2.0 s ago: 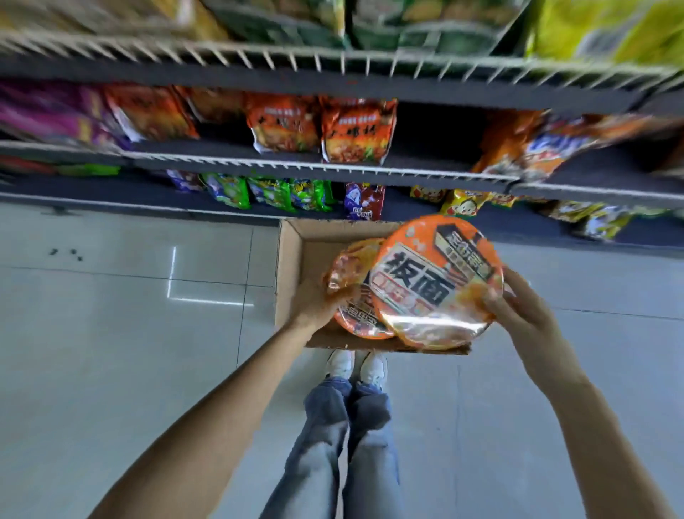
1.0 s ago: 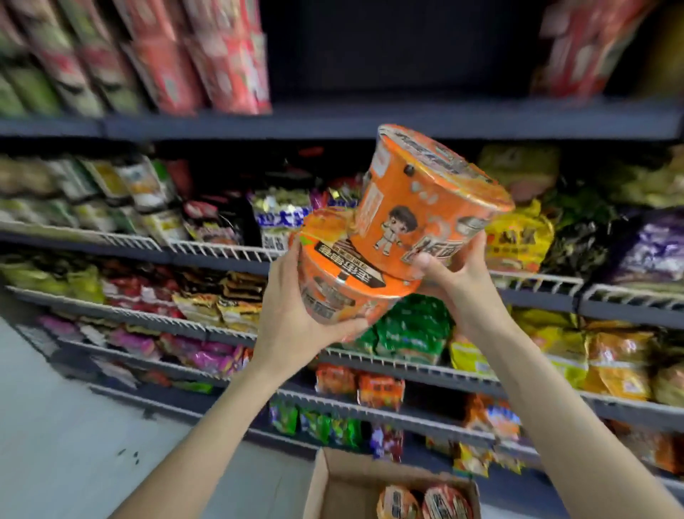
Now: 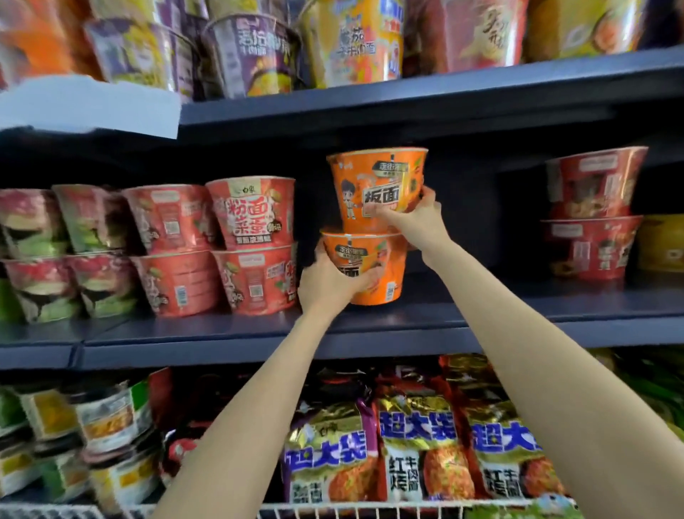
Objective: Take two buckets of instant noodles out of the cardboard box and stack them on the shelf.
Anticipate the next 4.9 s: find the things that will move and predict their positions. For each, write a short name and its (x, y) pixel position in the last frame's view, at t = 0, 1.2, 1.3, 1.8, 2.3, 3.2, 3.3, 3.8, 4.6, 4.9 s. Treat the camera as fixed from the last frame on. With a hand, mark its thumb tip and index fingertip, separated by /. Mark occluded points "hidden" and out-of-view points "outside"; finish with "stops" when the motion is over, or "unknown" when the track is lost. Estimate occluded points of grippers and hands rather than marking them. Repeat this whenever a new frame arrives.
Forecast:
orange noodle bucket: (377, 189) hidden hidden hidden hidden hidden hidden hidden hidden (336, 209)
left hand: (382, 269)/(325, 238) outside outside outside outside outside outside outside outside outside
right hand: (366, 206)/(416, 184) outside/(611, 513) outside outside outside outside outside outside outside outside

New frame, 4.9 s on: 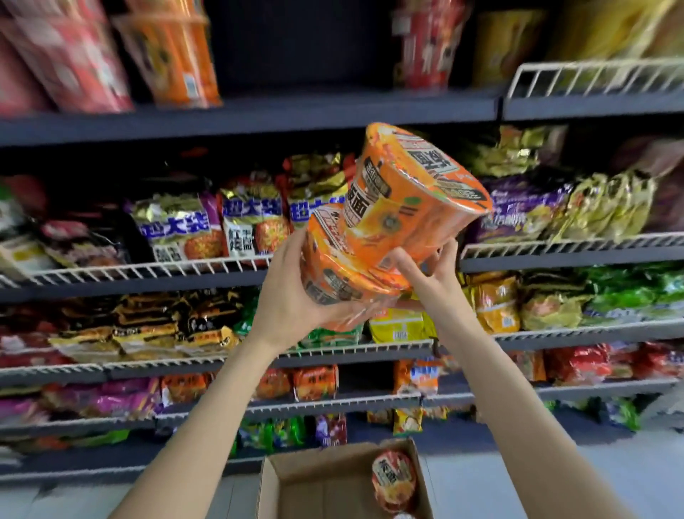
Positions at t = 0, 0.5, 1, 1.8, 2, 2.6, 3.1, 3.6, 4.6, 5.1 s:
orange noodle bucket: (347, 273) (392, 91) (299, 55) (261, 62) stops
orange noodle bucket: (411, 203) outside outside outside stops
red noodle bucket: outside outside outside outside outside outside outside outside (343, 495) (371, 434)
red noodle bucket: (393, 477) (393, 477) (393, 477) (393, 477) (393, 477) (393, 477) (393, 477) (393, 476) (381, 466) (410, 379)
left hand: (372, 305)/(318, 221) (419, 102)/(314, 11) (310, 44)/(238, 8) (235, 51)/(209, 31) (256, 86)/(254, 75) (367, 465)/(368, 454) (372, 511)/(366, 504) outside (343, 493)/(328, 493) (360, 421)/(354, 408)
right hand: (395, 255)/(426, 222) outside/(442, 6) outside (273, 39)/outside (305, 91)/(305, 55) (432, 464)/(425, 458) (419, 515)/(411, 498) (397, 494)/(405, 475) (396, 481)/(399, 467) (406, 438)/(404, 405)

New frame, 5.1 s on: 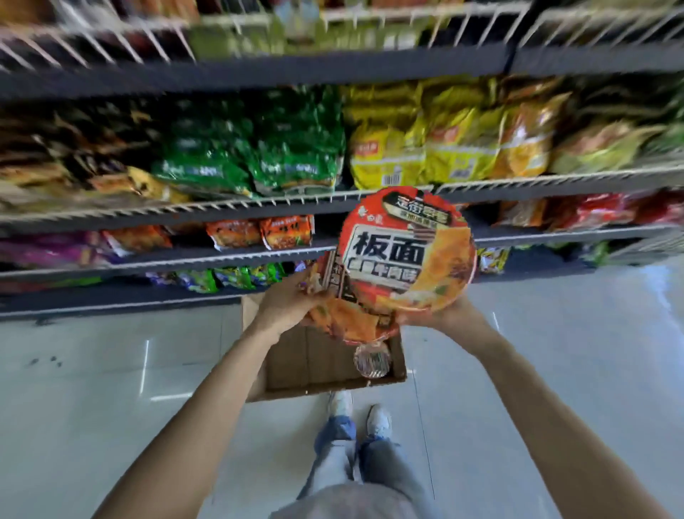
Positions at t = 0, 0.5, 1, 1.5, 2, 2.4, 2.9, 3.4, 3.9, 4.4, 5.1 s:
red noodle bucket: (406, 253) outside hidden hidden hidden hidden hidden hidden hidden hidden hidden
red noodle bucket: (372, 361) (372, 361) (372, 361) (372, 361) (372, 361) (372, 361) (372, 361) (372, 361) (373, 362) (330, 350) (320, 334)
red noodle bucket: hidden hidden hidden hidden hidden hidden (369, 314) (369, 314) (363, 316) (354, 323) (354, 320)
left hand: (336, 292)/(328, 277) (512, 96)/outside unknown
right hand: (393, 325)/(392, 277) outside unknown

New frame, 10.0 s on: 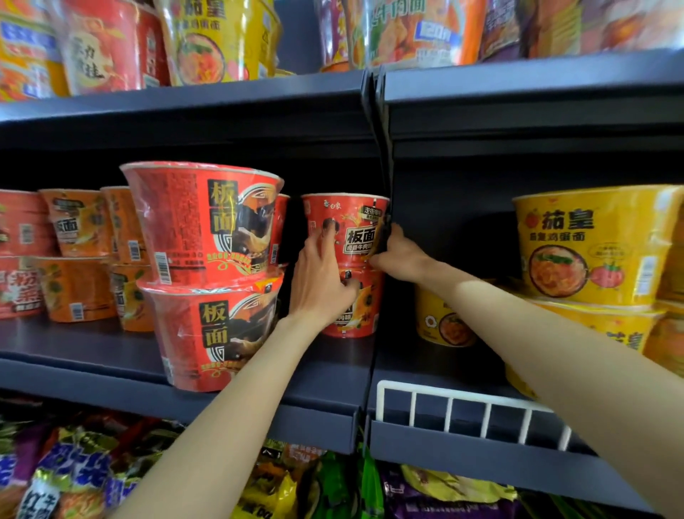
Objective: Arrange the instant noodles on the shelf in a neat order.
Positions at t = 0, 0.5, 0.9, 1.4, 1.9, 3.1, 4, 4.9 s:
red noodle bucket: (212, 334) (212, 334) (212, 334) (212, 334) (212, 334) (210, 335) (309, 334) (296, 334)
red noodle bucket: (204, 225) (204, 225) (204, 225) (204, 225) (204, 225) (210, 222) (317, 225) (306, 226)
red noodle bucket: (358, 303) (357, 304) (352, 310) (351, 302) (352, 301) (388, 284) stops
red noodle bucket: (347, 229) (353, 227) (348, 232) (346, 228) (348, 228) (388, 225) stops
left hand: (355, 276)/(330, 216) (359, 285)/(326, 220) (355, 288)/(314, 223) (333, 279)/(314, 224) (335, 280)/(319, 227) (187, 321)/(165, 254) (306, 331)/(251, 265) (269, 247)/(265, 218)
right hand: (361, 260)/(383, 225) (358, 270)/(384, 214) (345, 287)/(371, 222) (348, 275)/(377, 215) (352, 268)/(380, 211) (147, 328)/(269, 240) (354, 307)/(368, 248) (316, 275)/(357, 209)

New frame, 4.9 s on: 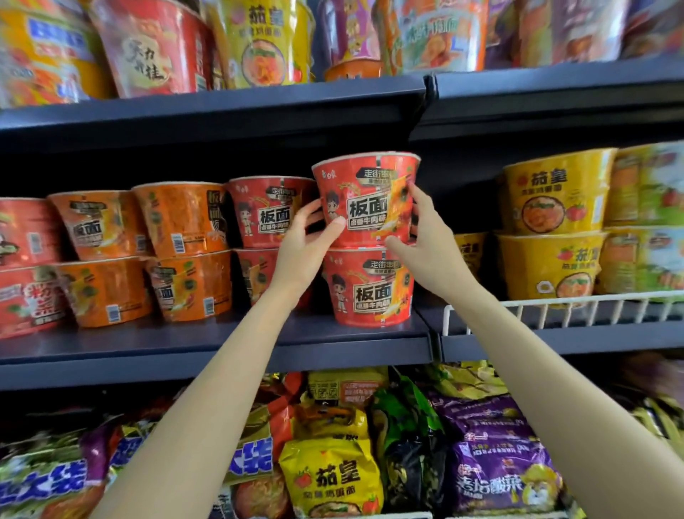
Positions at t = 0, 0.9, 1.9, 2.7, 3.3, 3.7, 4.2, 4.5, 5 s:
red noodle bucket: (260, 276) (260, 276) (268, 278) (269, 286) (269, 286) (252, 288) stops
red noodle bucket: (269, 211) (269, 211) (304, 208) (295, 207) (294, 205) (286, 204) (293, 205) stops
left hand: (344, 218)/(324, 197) (357, 239)/(328, 209) (257, 284)/(232, 242) (240, 276)/(231, 245) (242, 286)/(234, 254) (211, 259)/(197, 236) (228, 217)/(216, 199) (236, 216)/(230, 198) (238, 225)/(218, 198)
right hand: (383, 236)/(407, 181) (387, 238)/(413, 199) (267, 275)/(290, 236) (270, 291)/(310, 244) (276, 299)/(312, 247) (274, 290)/(305, 239) (247, 219)/(287, 185) (252, 243)/(286, 196) (252, 255)/(281, 207)

